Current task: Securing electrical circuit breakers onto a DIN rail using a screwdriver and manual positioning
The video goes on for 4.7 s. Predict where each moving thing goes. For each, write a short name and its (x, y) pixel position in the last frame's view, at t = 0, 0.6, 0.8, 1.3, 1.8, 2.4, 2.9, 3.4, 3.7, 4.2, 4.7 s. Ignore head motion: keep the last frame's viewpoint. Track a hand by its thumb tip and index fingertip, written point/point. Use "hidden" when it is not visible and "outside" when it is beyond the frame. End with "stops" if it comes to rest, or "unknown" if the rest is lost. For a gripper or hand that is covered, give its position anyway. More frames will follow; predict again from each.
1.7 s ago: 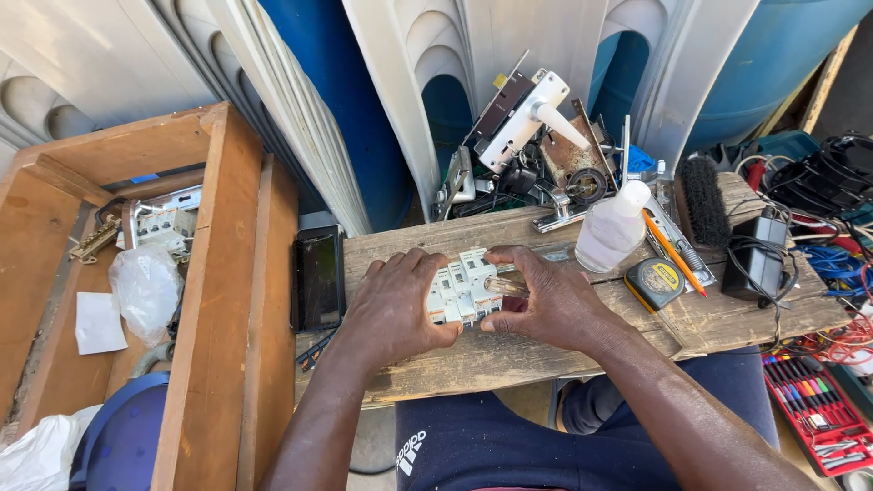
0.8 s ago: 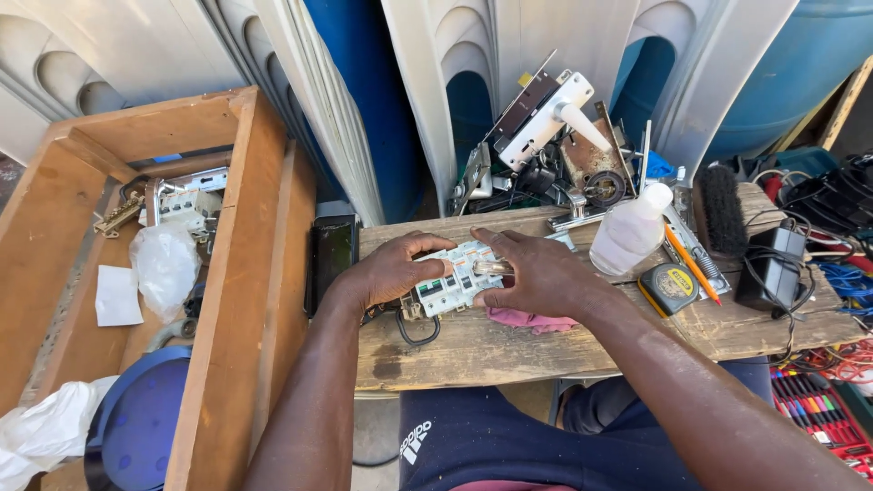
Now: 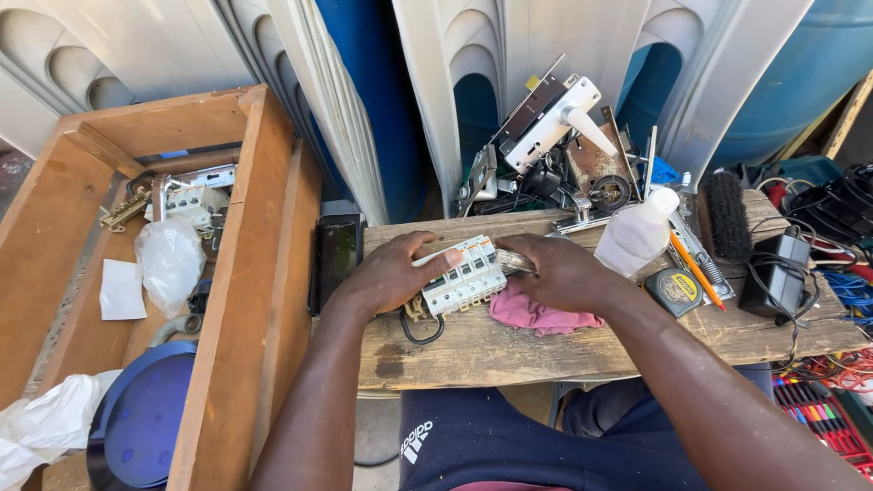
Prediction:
white circuit breakers on metal DIN rail: (460, 276) (459, 279) (458, 275) (459, 274) (469, 273) (460, 282) (462, 277) (466, 289) (474, 352) (469, 416) (468, 428)
clear-handled screwdriver: (513, 261) (507, 258) (506, 255) (555, 278) (513, 258) (509, 265) (546, 279) (558, 303) (566, 306) (543, 348) (524, 350)
left hand: (458, 247)/(432, 234) (396, 270)/(401, 285) (372, 281)/(382, 275) (437, 260)/(418, 240) (500, 286)/(456, 243) (489, 320)/(468, 250) (480, 316)/(475, 246) (491, 312)/(469, 248) (472, 337)/(478, 309) (422, 395)/(501, 364) (420, 402)/(503, 375)
right hand: (516, 279)/(499, 243) (517, 277)/(506, 255) (515, 270)/(503, 248) (546, 293)/(550, 282) (530, 278)/(509, 248) (524, 282)/(507, 255) (537, 292)/(528, 257) (534, 306)/(524, 297) (528, 315)/(507, 319) (507, 355)/(489, 359) (494, 361)/(499, 342)

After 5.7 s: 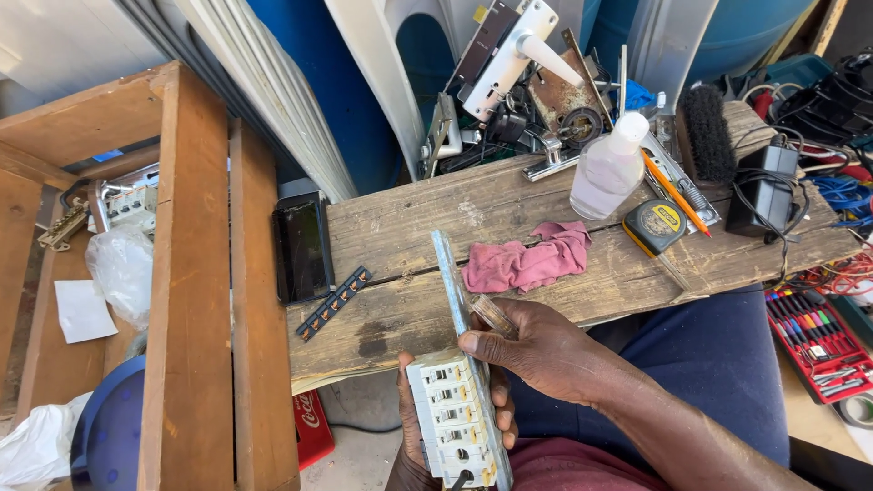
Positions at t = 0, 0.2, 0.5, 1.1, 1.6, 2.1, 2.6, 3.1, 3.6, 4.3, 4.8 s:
white circuit breakers on metal DIN rail: (454, 411) (456, 413) (455, 415) (459, 416) (458, 415) (459, 417) (464, 414) (460, 414) (459, 416) (422, 400) (412, 413)
clear-handled screwdriver: (492, 318) (495, 323) (491, 338) (500, 323) (497, 329) (485, 340) (491, 338) (506, 330) (503, 354) (535, 358) (531, 405)
left hand: (400, 361)/(491, 367) (400, 364)/(493, 372) (401, 367)/(490, 367) (406, 367)/(491, 386) (406, 368)/(493, 376) (411, 366)/(497, 392) (407, 369)/(503, 386) (399, 378)/(496, 380) (400, 376)/(497, 385) (360, 368)/(463, 344) (349, 372)/(452, 358)
right hand: (463, 339)/(471, 350) (464, 341)/(483, 363) (453, 370)/(473, 370) (468, 341)/(477, 356) (459, 345)/(475, 365) (464, 366)/(476, 366) (475, 364)/(481, 369) (471, 349)/(485, 387) (465, 383)/(481, 389) (488, 364)/(490, 366) (490, 410)/(489, 398)

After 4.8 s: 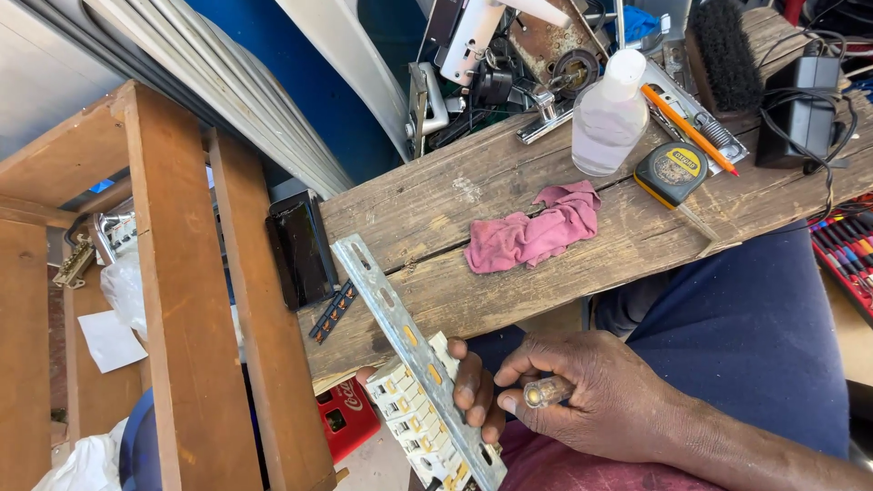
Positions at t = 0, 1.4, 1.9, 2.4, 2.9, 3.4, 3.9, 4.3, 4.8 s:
white circuit breakers on metal DIN rail: (427, 409) (428, 385) (436, 404) (433, 405) (425, 359) (445, 332) (445, 327) (445, 323) (436, 315)
clear-handled screwdriver: (547, 391) (509, 399) (545, 325) (546, 329) (529, 346) (500, 334) (510, 317) (511, 318) (522, 295)
left hand: (360, 374)/(460, 350) (364, 374)/(447, 323) (375, 372)/(471, 347) (372, 372)/(467, 345) (355, 360)/(434, 303) (378, 346)/(434, 291) (375, 342)/(434, 280) (375, 327)/(434, 276) (364, 322)/(426, 267)
right hand: (504, 400)/(503, 388) (516, 413)/(445, 386) (512, 333)/(494, 330) (510, 335)/(499, 335) (479, 377)/(470, 342) (474, 370)/(470, 308) (477, 352)/(468, 305) (475, 350)/(475, 298) (479, 327)/(483, 285)

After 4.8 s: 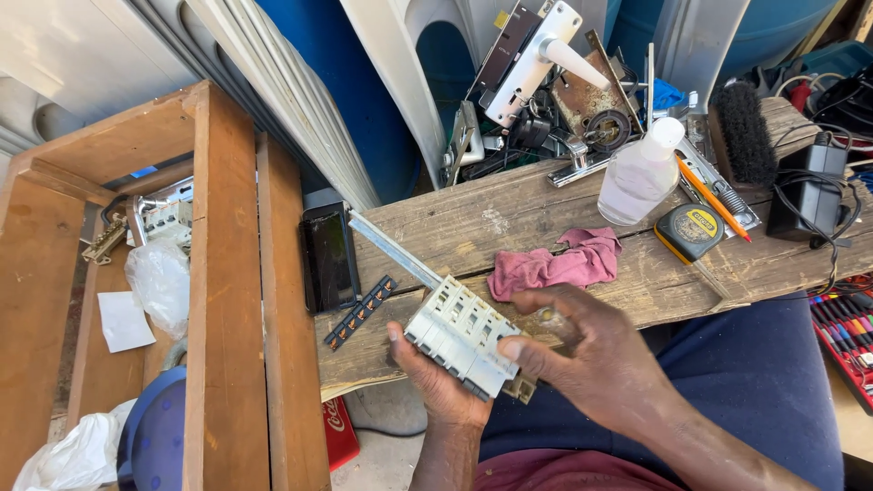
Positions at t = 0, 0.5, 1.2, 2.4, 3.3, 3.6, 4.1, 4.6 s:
white circuit breakers on metal DIN rail: (461, 337) (466, 305) (480, 281) (481, 288) (483, 292) (484, 292) (482, 293) (463, 327)
clear-handled screwdriver: (548, 327) (547, 334) (611, 305) stops
left hand: (390, 335)/(452, 291) (395, 315)/(444, 262) (409, 283)/(452, 251) (410, 288)/(464, 252) (411, 283)/(466, 251) (412, 283)/(470, 251) (409, 283)/(468, 252) (390, 302)/(471, 270)
right hand: (506, 352)/(511, 314) (506, 369)/(536, 265) (576, 308)/(570, 286) stops

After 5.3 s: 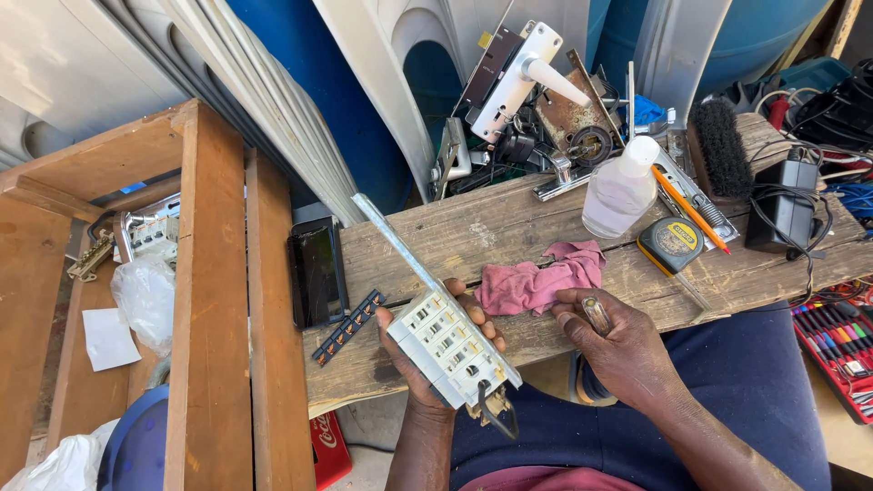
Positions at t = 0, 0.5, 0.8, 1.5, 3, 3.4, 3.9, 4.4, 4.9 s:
white circuit breakers on metal DIN rail: (450, 346) (449, 350) (446, 346) (464, 330) (397, 294) (395, 299) (404, 304) stops
clear-handled screwdriver: (596, 315) (597, 316) (596, 314) (601, 316) (499, 299) (381, 398) (388, 402) (396, 414) (403, 410)
left hand: (379, 314)/(462, 289) (382, 315)/(467, 292) (377, 309)/(463, 289) (477, 271)/(459, 303) (419, 238)/(387, 272) (427, 239)/(385, 290) (438, 255)/(408, 303) (436, 243)/(381, 285) (439, 248)/(401, 286)
right hand: (563, 317)/(554, 303) (562, 317)/(555, 302) (563, 317)/(554, 302) (565, 315)/(555, 308) (454, 312)/(469, 317) (357, 387)/(358, 358) (368, 391)/(361, 361) (374, 387)/(365, 377) (385, 392)/(369, 376)

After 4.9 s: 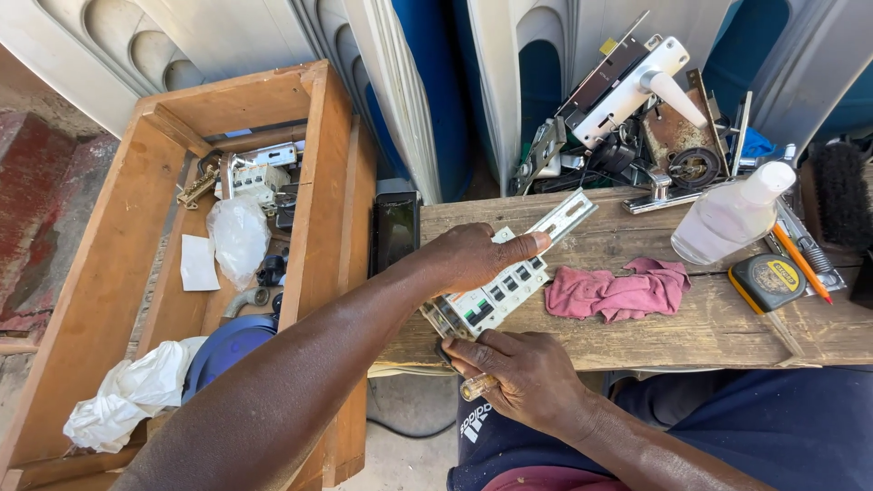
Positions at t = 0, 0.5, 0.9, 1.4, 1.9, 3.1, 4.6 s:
white circuit breakers on metal DIN rail: (496, 286) (500, 275) (520, 282) (530, 299) (540, 331) (550, 322) (526, 318)
clear-handled screwdriver: (477, 386) (575, 333) (599, 297) (638, 287) (612, 317) (612, 280) (603, 299)
pink cloth: (618, 292) (618, 292) (618, 292) (618, 292) (618, 292) (600, 282) (629, 259)
left hand: (547, 239)/(490, 270) (548, 275)/(501, 222) (568, 293)/(517, 243) (585, 311)/(529, 263) (605, 332)/(581, 290) (597, 343)/(536, 288) (563, 333)/(556, 298)
right hand: (461, 366)/(452, 348) (546, 330)/(539, 304) (568, 288)/(560, 264) (622, 296)/(612, 297) (593, 357)/(578, 294) (607, 286)/(631, 293) (566, 309)/(559, 293)

